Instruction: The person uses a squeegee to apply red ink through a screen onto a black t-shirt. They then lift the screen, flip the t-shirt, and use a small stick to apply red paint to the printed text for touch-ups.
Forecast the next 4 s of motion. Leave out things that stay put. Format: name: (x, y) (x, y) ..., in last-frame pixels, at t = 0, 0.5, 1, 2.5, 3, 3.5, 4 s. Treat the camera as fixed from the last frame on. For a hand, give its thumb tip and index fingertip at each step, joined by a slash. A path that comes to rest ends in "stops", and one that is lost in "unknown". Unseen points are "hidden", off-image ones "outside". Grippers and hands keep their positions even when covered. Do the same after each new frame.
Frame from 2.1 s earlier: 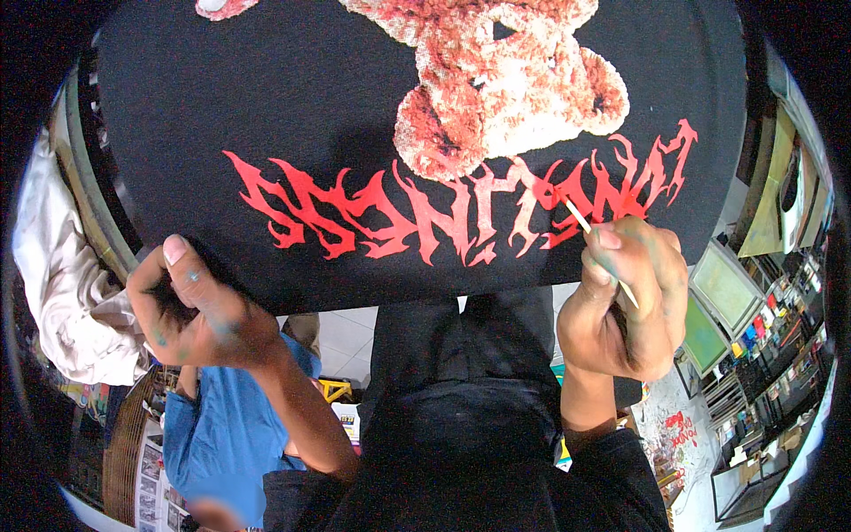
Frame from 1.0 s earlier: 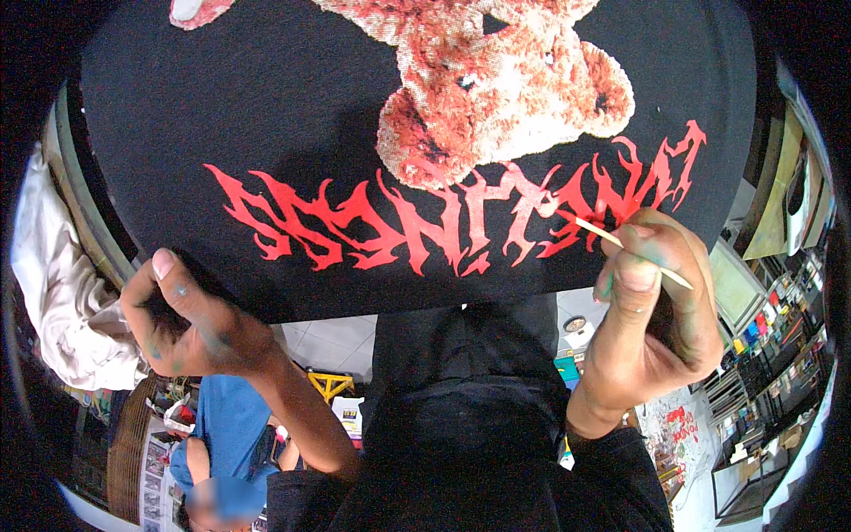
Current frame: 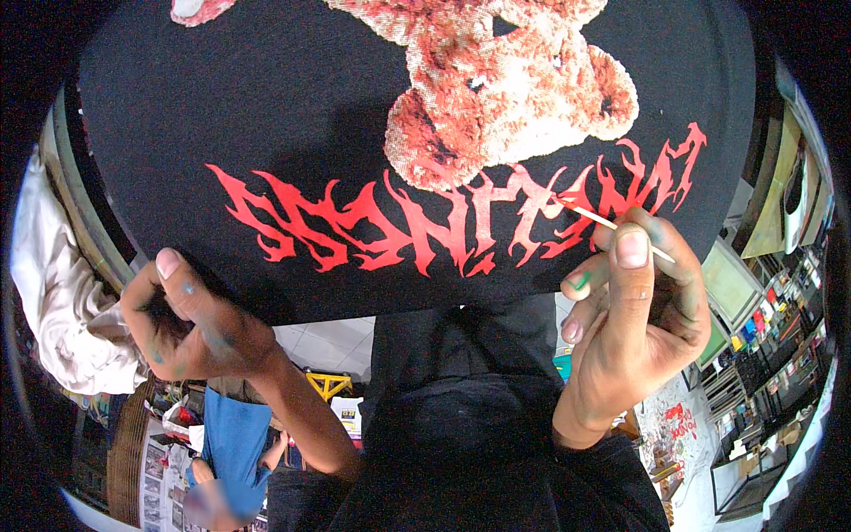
small wooden stick with red tip: (620, 231) (621, 231) (615, 231) (624, 214) (627, 218) (625, 263) (538, 269)
left hand: (158, 249)/(170, 260) (159, 250)/(170, 260) (156, 254)/(168, 261) (152, 250)/(168, 260) (155, 252)/(166, 258) (157, 256)/(172, 266) (160, 267)/(173, 273)
right hand: (626, 240)/(622, 210) (630, 239)/(623, 207) (624, 237)/(616, 209) (634, 193)/(617, 216) (648, 199)/(623, 223) (621, 266)/(628, 275) (503, 276)/(533, 276)

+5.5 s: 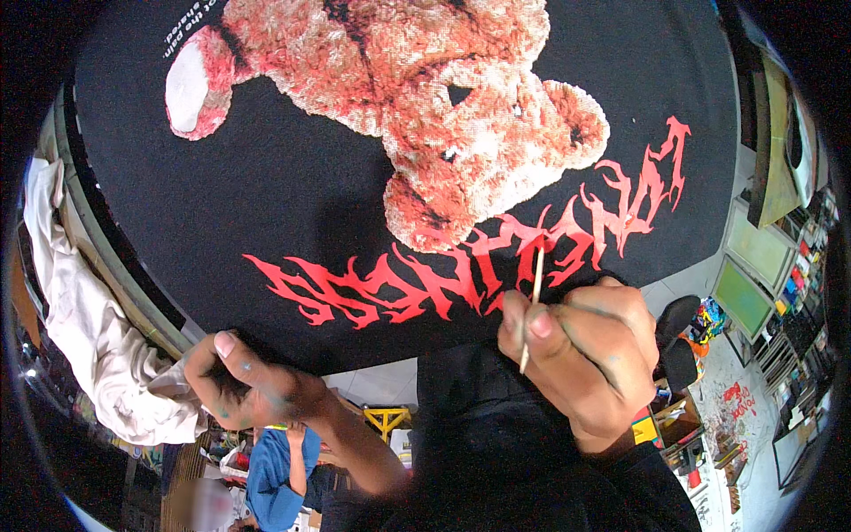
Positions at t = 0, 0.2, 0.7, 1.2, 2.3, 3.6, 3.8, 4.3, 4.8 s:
small wooden stick with red tip: (533, 306) (577, 311) (613, 249) (621, 227) (619, 212) (584, 278) (532, 314) (466, 302) (461, 304)
left hand: (211, 335)/(223, 335) (210, 336)/(224, 341) (211, 341)/(221, 338) (209, 340)/(222, 342) (214, 339)/(224, 342) (240, 292)/(247, 306) (239, 298)/(248, 315) (236, 302)/(247, 315) (235, 307)/(252, 326)
right hand: (506, 302)/(524, 316) (527, 314)/(575, 313) (628, 220)/(611, 253) (620, 197)/(615, 231) (622, 179)/(601, 187) (579, 294)/(569, 256) (522, 317)/(524, 309) (475, 315)/(461, 316) (478, 321)/(453, 323)

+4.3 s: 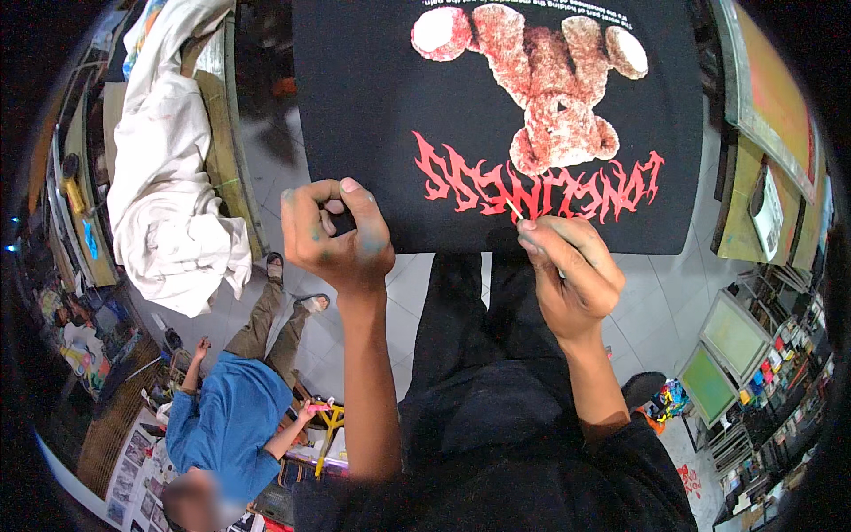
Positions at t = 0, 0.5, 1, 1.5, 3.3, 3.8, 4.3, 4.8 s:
small wooden stick with red tip: (524, 221) (516, 227) (516, 228) (520, 234) (502, 251) (515, 248) (530, 247) (592, 238)
left hand: (342, 179)/(341, 196) (341, 182)/(342, 205) (340, 178)/(338, 205) (340, 177)/(338, 201) (341, 190)/(339, 207) (335, 183)/(335, 204) (331, 182)/(333, 206) (322, 187)/(323, 202)
right hand: (522, 239)/(524, 221) (519, 249)/(514, 231) (515, 251)/(510, 232) (522, 256)/(512, 238) (509, 269)/(497, 261) (520, 271)/(507, 252) (537, 268)/(523, 251) (579, 250)/(583, 242)

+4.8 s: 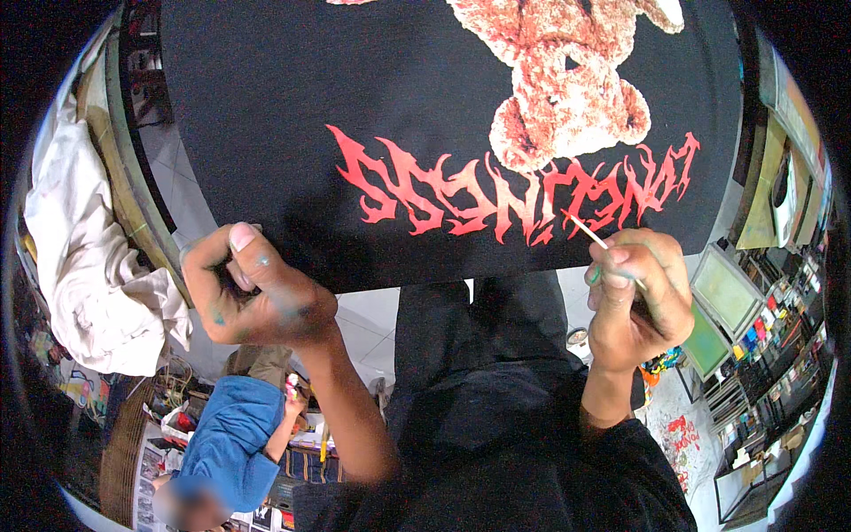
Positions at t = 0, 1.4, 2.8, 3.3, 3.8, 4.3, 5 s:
small wooden stick with red tip: (605, 247) (553, 263) (620, 228) (618, 231) (634, 205) (642, 197) (733, 291)
left hand: (231, 220)/(242, 232) (221, 228)/(237, 238) (217, 235)/(230, 241) (216, 238)/(226, 243) (214, 237)/(228, 241) (216, 232)/(231, 239) (256, 177)/(259, 196)
right hand: (587, 261)/(594, 254) (561, 285)/(556, 272) (611, 246)/(616, 235) (616, 247)/(617, 235) (646, 202)/(631, 187) (654, 192)/(640, 175) (740, 295)/(744, 278)

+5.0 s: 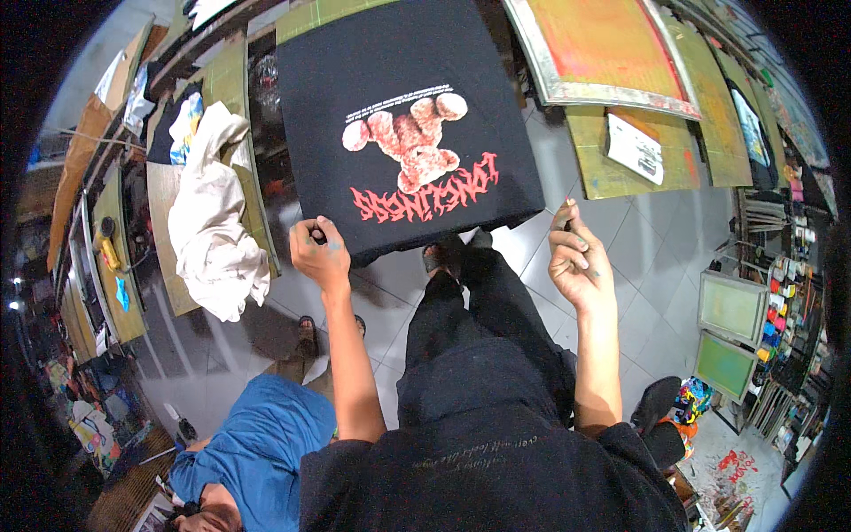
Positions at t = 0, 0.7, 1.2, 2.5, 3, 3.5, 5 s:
small wooden stick with red tip: (569, 213) (756, 346) (767, 381) (776, 293) (773, 287) (773, 287) (817, 272)
left hand: (320, 218)/(319, 229) (700, 323)/(689, 314) (754, 349)/(749, 347) (780, 275)/(777, 273) (774, 282)/(771, 283) (772, 282)/(771, 283) (810, 267)/(809, 266)
right hand: (578, 212)/(569, 200) (759, 354)/(756, 341) (768, 384)/(768, 378) (776, 296)/(776, 297) (773, 288)/(774, 289) (773, 289)/(774, 290) (816, 276)/(817, 272)

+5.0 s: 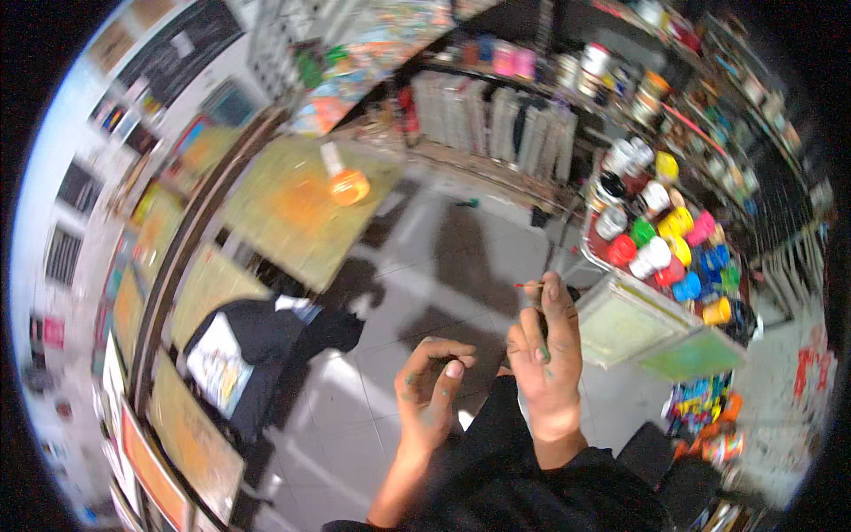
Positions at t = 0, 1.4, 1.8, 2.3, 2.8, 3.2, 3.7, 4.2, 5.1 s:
small wooden stick with red tip: (535, 285) outside outside outside outside stops
left hand: (461, 362)/(466, 352) outside outside outside outside outside outside outside outside
right hand: (553, 295)/(541, 279) outside outside outside outside stops

